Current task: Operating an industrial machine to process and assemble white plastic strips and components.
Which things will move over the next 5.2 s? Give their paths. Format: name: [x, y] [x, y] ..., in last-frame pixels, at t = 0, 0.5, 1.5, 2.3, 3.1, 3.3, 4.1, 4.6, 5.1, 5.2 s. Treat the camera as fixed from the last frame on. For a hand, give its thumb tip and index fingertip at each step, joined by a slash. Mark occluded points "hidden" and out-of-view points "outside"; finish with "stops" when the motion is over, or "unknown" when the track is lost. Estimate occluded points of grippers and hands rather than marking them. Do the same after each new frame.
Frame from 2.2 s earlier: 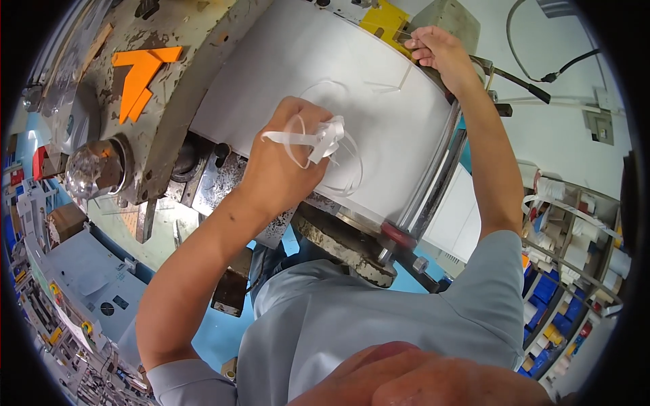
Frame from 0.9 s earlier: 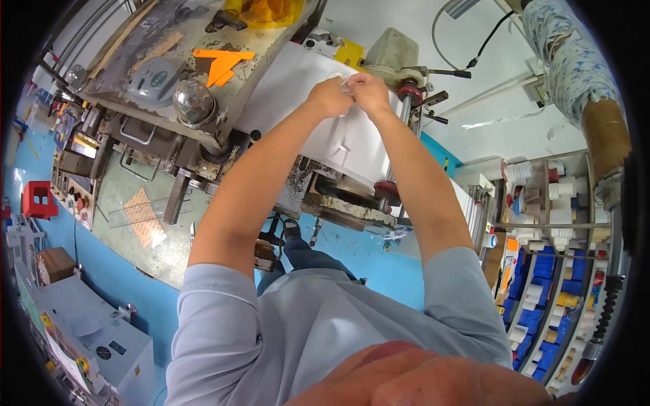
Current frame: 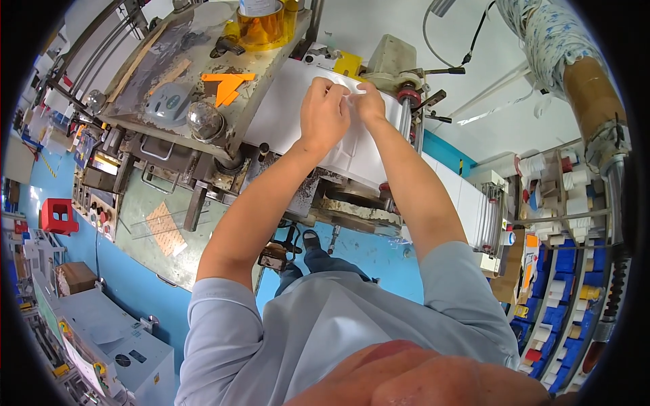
left hand: [342, 101]/[346, 92] [345, 99]/[343, 96] [351, 93]/[346, 86] [374, 115]/[362, 109] [470, 283]/[468, 283] [460, 271]/[456, 278] [423, 261]/[416, 263] [395, 241]/[390, 241] [405, 254]/[399, 257] [409, 267]/[403, 270]
right hand: [353, 97]/[360, 88] [354, 100]/[361, 90] [444, 274]/[437, 274] [457, 297]/[450, 299] [472, 281]/[470, 282] [476, 285]/[473, 287] [481, 283]/[479, 283] [483, 260]/[482, 259] [509, 244]/[509, 241] [513, 229]/[515, 224]

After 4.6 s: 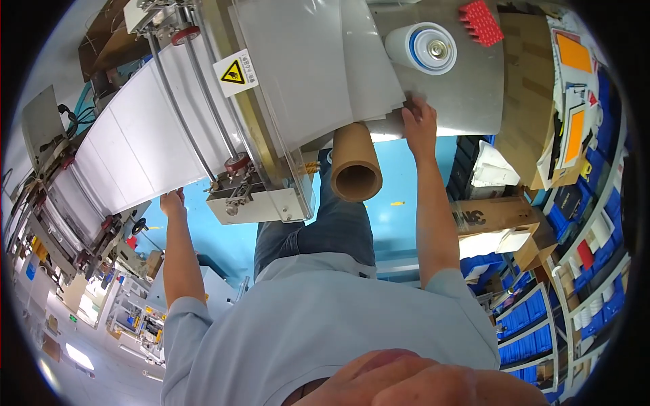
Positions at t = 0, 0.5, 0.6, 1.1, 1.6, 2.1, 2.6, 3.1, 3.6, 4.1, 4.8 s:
left hand: [173, 180]/[173, 180] [190, 186]/[194, 187] [203, 197]/[207, 198] [317, 223]/[318, 219] [352, 192]/[347, 188] [354, 182]/[342, 176] [353, 176]/[341, 173] [353, 179]/[342, 174] [358, 185]/[345, 178] [358, 186]/[342, 177] [290, 256]/[290, 248]
right hand: [406, 110]/[412, 103] [452, 71]/[457, 59] [447, 19]/outside outside outside outside [468, 12]/[471, 2] [413, 120]/[413, 108] [386, 108]/[390, 115] [401, 101]/[400, 99] [408, 174]/[408, 173]

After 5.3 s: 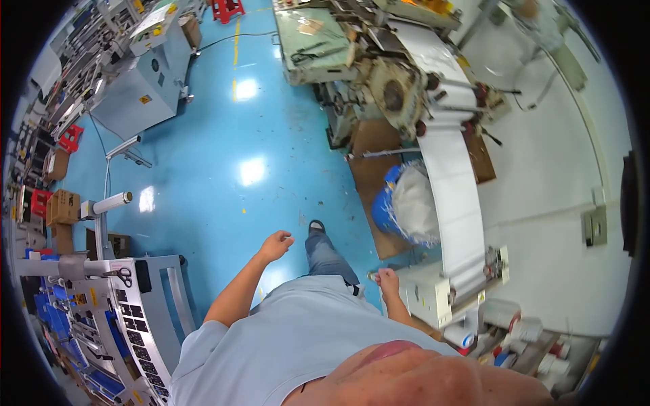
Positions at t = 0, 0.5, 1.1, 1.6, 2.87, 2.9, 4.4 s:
left hand: [291, 238]/[287, 235] [222, 151]/[222, 156] [316, 16]/[316, 20] [333, 14]/[336, 14] [338, 23]/[345, 22] [339, 23]/[346, 22] [311, 21]/[315, 21]
right hand: [379, 269]/[377, 271] [309, 67]/[309, 70] [349, 29]/[347, 32] [366, 34]/[359, 36] [342, 22]/[346, 22] [341, 21]/[345, 21] [311, 20]/[316, 19]

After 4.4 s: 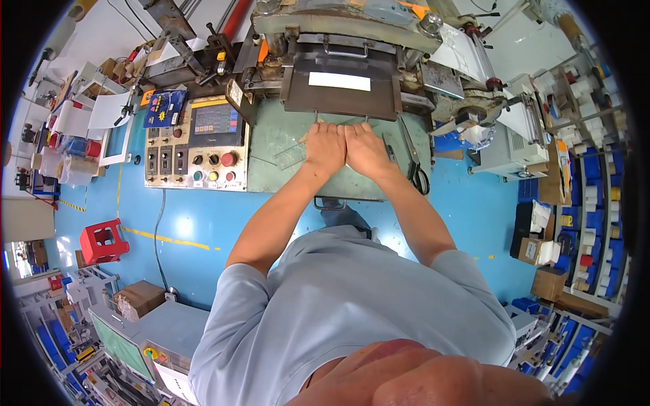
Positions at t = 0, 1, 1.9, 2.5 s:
dark metal plate with handle and white label: [340, 86] [332, 130] [337, 134] [217, 207]
left hand: [339, 143]/[338, 136] [335, 231]/[330, 230] [330, 238]/[329, 232] [218, 251]/[214, 253]
right hand: [351, 145]/[350, 136] [346, 233]/[344, 224] [403, 162]/[404, 155] [253, 174]/[252, 155]

